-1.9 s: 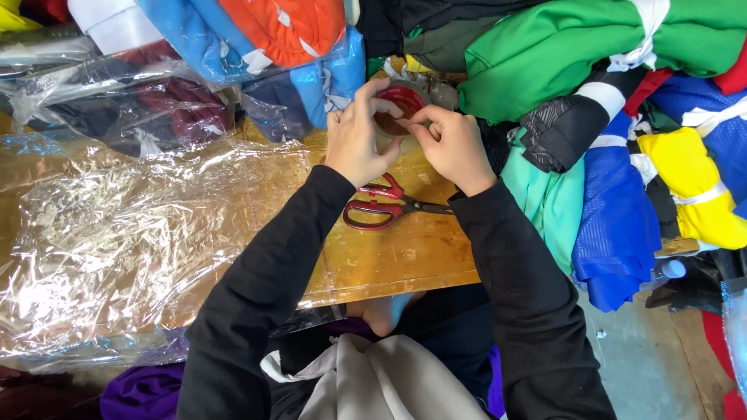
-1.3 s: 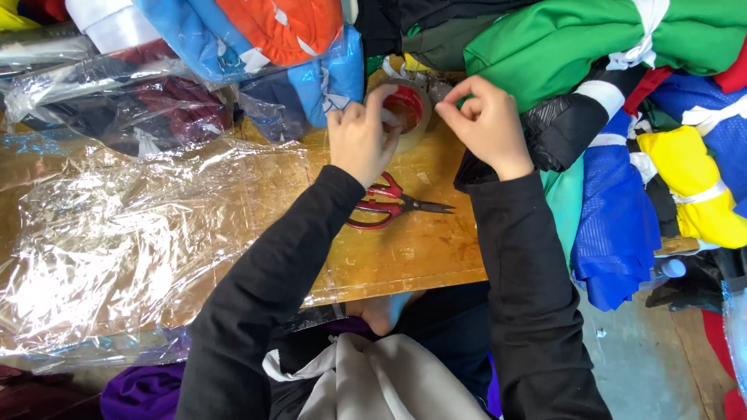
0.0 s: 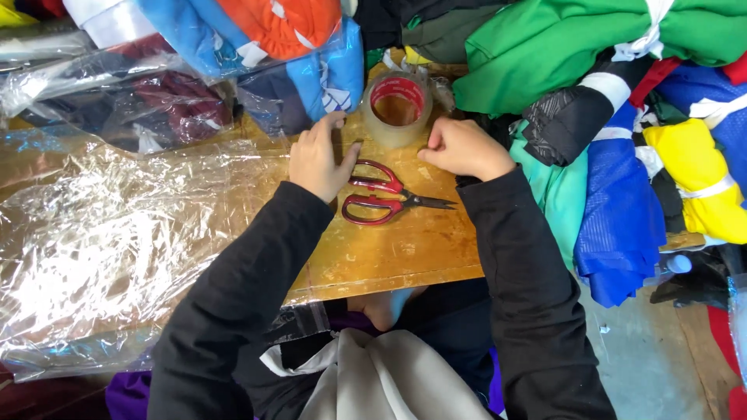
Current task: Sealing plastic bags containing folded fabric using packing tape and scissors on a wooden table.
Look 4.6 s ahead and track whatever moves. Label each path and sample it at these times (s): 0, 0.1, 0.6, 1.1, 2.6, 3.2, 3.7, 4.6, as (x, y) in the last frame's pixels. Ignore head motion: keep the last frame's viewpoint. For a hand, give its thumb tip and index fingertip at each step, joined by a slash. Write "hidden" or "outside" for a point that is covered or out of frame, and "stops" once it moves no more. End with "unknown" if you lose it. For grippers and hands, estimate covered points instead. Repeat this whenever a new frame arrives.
roll of clear packing tape with red core: (396, 108) (396, 108) (396, 108) (395, 109) (383, 111) (335, 124) stops
red-handled scissors: (394, 197) (394, 197) (394, 197) (394, 197) (394, 197) (378, 199) (375, 200) (349, 97)
left hand: (355, 150)/(342, 119) (364, 147)/(343, 119) (348, 135)/(349, 128) (343, 142)/(340, 117) (352, 147)/(356, 145) (357, 148)/(358, 145) (353, 146)/(350, 145) (350, 148)/(353, 148)
right hand: (421, 153)/(432, 147) (414, 160)/(425, 155) (405, 150)/(427, 144) (386, 141)/(431, 88) (394, 157)/(430, 102) (388, 200)/(393, 187) (369, 219)/(359, 189) (333, 112)/(337, 67)

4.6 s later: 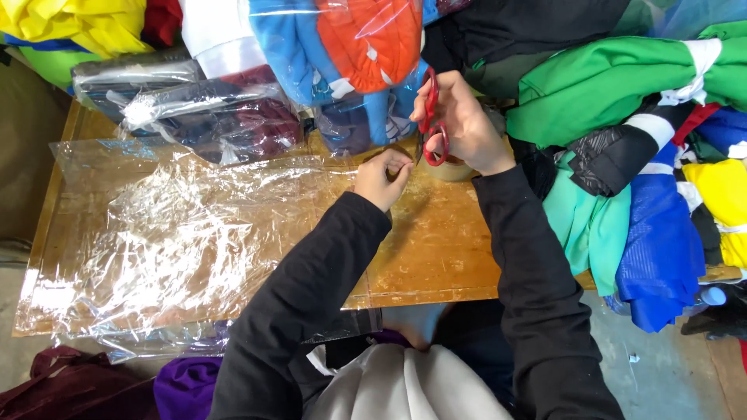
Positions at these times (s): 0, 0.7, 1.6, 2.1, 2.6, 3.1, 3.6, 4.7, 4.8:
red-handled scissors: (431, 124) (431, 127) (438, 127) (433, 127) (433, 129) (432, 129) (429, 130) (429, 136) (428, 139)
right hand: (422, 137)/(424, 98) (429, 137)/(423, 99) (446, 134)/(436, 100) (437, 130)/(431, 104) (433, 122)/(432, 109) (431, 127)/(424, 110) (423, 132)/(419, 108) (420, 124)/(423, 123) (416, 128)/(423, 128)

